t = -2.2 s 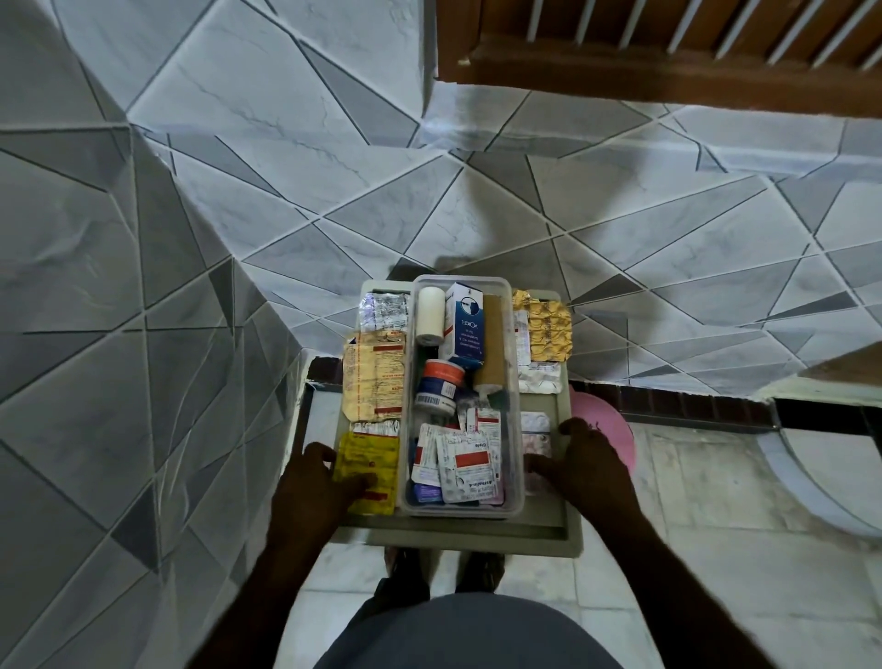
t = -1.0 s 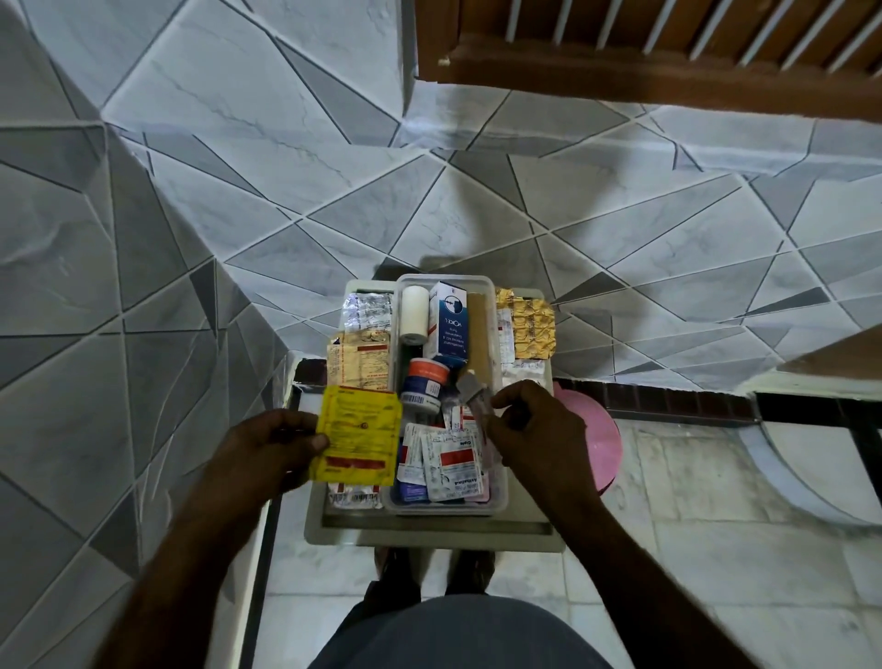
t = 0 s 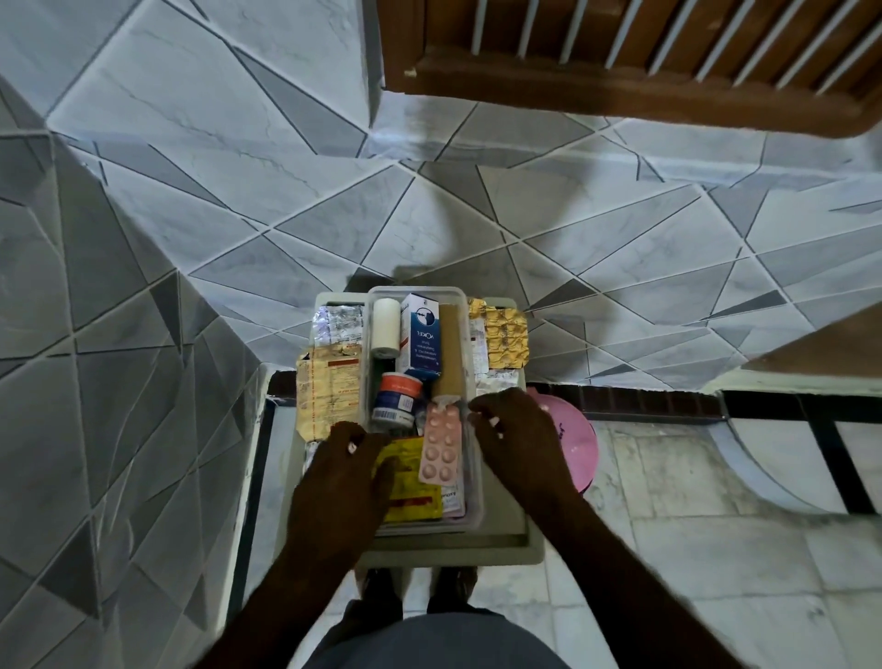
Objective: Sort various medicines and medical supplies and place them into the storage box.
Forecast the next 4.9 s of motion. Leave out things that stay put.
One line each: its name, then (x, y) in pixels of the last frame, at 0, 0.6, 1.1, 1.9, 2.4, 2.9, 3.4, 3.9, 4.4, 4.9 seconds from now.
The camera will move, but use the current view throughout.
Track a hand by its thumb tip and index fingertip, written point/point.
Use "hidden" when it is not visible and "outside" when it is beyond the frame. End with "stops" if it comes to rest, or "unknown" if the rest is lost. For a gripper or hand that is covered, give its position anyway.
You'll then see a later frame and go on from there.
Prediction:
large tan blister pack: (329, 392) (329, 392) (329, 392) (329, 392) (327, 393) (291, 391) (409, 476) (428, 458) stops
small white medicine strip: (478, 345) (478, 345) (476, 336) (497, 353) (498, 359) (465, 377) hidden hidden hidden hidden
left hand: (391, 469)/(385, 449) (331, 490)/(315, 474) (352, 502)/(322, 476) (313, 400)/(298, 399) (305, 407)/(308, 399) (261, 411)/(269, 403) (372, 480)/(374, 478) (415, 470)/(403, 411) (413, 473)/(422, 418) (305, 415)/(300, 415)
right hand: (475, 415)/(470, 409) (477, 355)/(493, 359) (463, 347)/(477, 358) (499, 356)/(504, 359) (500, 363)/(507, 367) (478, 386)/(483, 387) (461, 418)/(459, 420) (442, 481)/(426, 432) (440, 470)/(429, 436) (492, 373)/(520, 373)

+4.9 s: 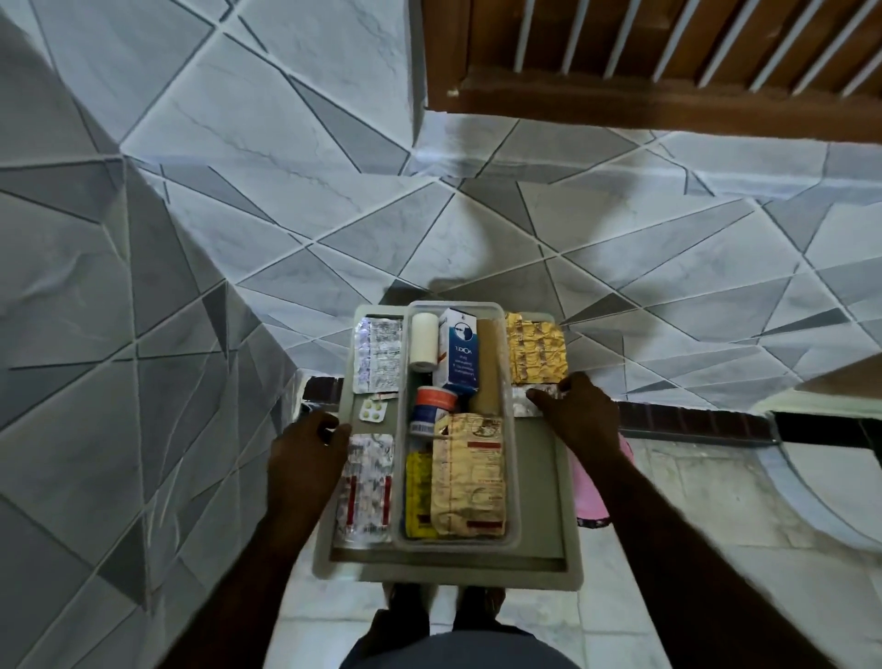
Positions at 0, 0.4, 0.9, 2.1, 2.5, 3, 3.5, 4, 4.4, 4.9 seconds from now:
gold foil blister pack: (536, 349) (536, 349) (535, 348) (462, 343) (460, 345) (460, 347) (452, 339) (460, 336) (455, 336) (461, 347)
silver blister pack with purple print: (378, 355) (378, 355) (381, 343) (375, 346) (360, 353) (430, 438) (444, 478) (459, 459) (459, 467) (450, 492)
left hand: (346, 426)/(340, 426) (376, 390)/(361, 404) (380, 363)/(344, 374) (362, 376)/(361, 378) (343, 387)/(343, 387) (395, 479)/(391, 470) (427, 480)/(407, 443) (472, 526)/(467, 471) (472, 502)/(470, 466) (384, 378)/(363, 388)
right hand: (530, 390)/(558, 391) (526, 406)/(566, 385) (535, 369)/(563, 382) (495, 363)/(503, 363) (492, 365)/(503, 362) (490, 351)/(491, 350) (453, 375)/(451, 342) (445, 393)/(435, 339) (440, 359)/(438, 333) (543, 390)/(546, 383)

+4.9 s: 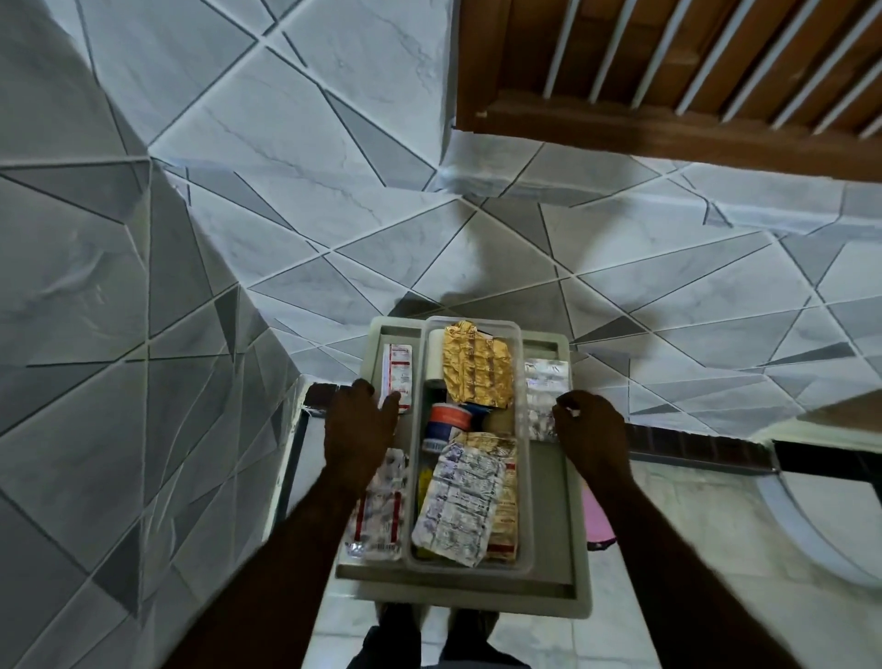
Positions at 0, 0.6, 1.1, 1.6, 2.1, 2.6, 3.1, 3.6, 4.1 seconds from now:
narrow white and red medicine strip: (397, 374) (404, 366) (383, 371) (402, 388) (448, 451) (445, 451) (439, 435) (433, 475) (433, 475)
white foil blister pack: (546, 399) (576, 386) (582, 393) (586, 395) (581, 463) (537, 510) (504, 500) (541, 536) (541, 536)
left hand: (398, 392)/(375, 401) (411, 388)/(384, 386) (386, 384)/(375, 382) (406, 411)/(403, 407) (448, 474)/(445, 468) (450, 486)/(436, 456) (448, 511)/(441, 456) (399, 450)/(400, 430) (394, 533)/(355, 484)
right hand: (557, 411)/(559, 404) (544, 420)/(574, 417) (569, 419)/(571, 420) (570, 406)/(575, 403) (544, 458)/(550, 453) (501, 507)/(523, 473) (476, 527)/(475, 447) (503, 478)/(504, 432) (529, 537)/(524, 517)

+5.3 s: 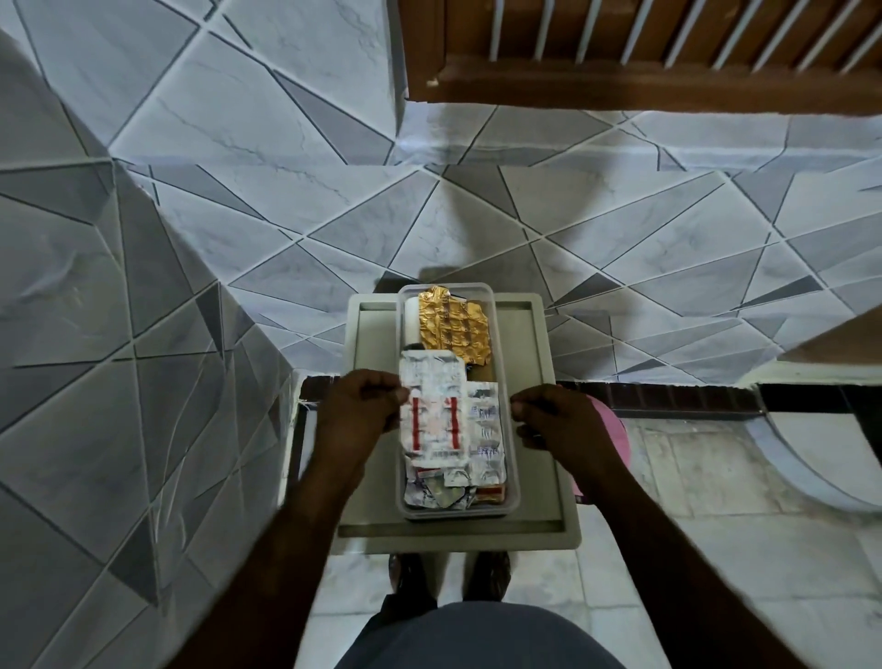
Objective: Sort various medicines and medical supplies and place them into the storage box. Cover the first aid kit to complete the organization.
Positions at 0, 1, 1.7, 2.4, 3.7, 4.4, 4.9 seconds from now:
silver blister pack with red stripes: (434, 408) (465, 424) (455, 422) (455, 422) (455, 422) hidden hidden
first aid box lid: hidden hidden hidden hidden (526, 353) (442, 390) (444, 389)
left hand: (404, 395)/(402, 385) (409, 400)/(402, 387) (412, 423)/(416, 411) (399, 421)/(413, 416) (405, 412)/(414, 399) (386, 393)/(398, 386) (394, 399)/(400, 402)
right hand: (518, 406)/(512, 403) (497, 411)/(498, 392) (505, 435)/(502, 434) (517, 427)/(504, 430) (586, 378)/(573, 379) (498, 407)/(495, 399) (492, 403)/(493, 407)

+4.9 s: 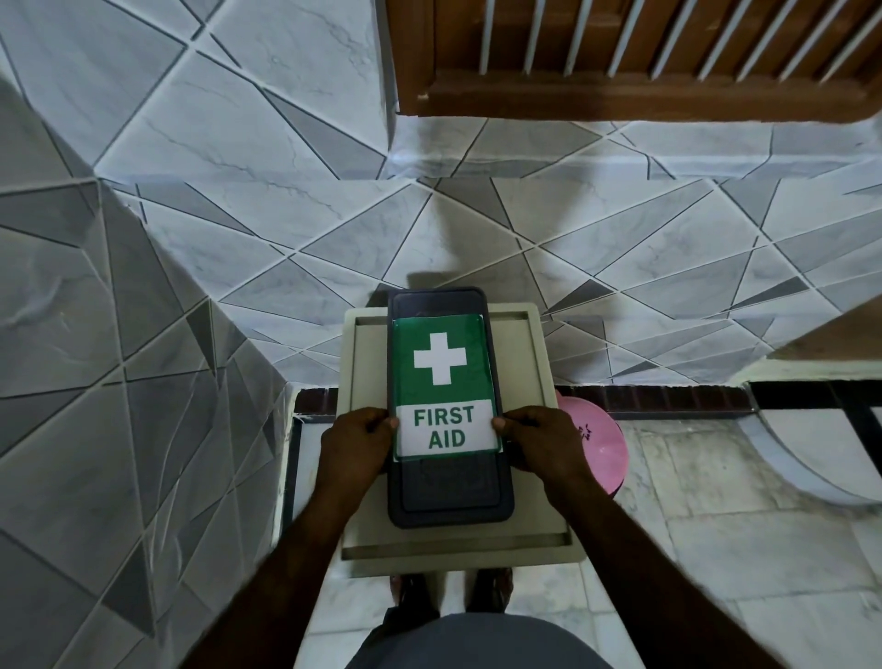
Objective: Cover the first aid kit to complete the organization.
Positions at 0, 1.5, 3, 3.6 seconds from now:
left hand: (395, 417)/(401, 419) (402, 286)/(401, 296) (409, 523)/(399, 501) (413, 482)/(374, 436)
right hand: (494, 418)/(495, 421) (472, 277)/(476, 299) (493, 505)/(507, 489) (503, 463)/(515, 454)

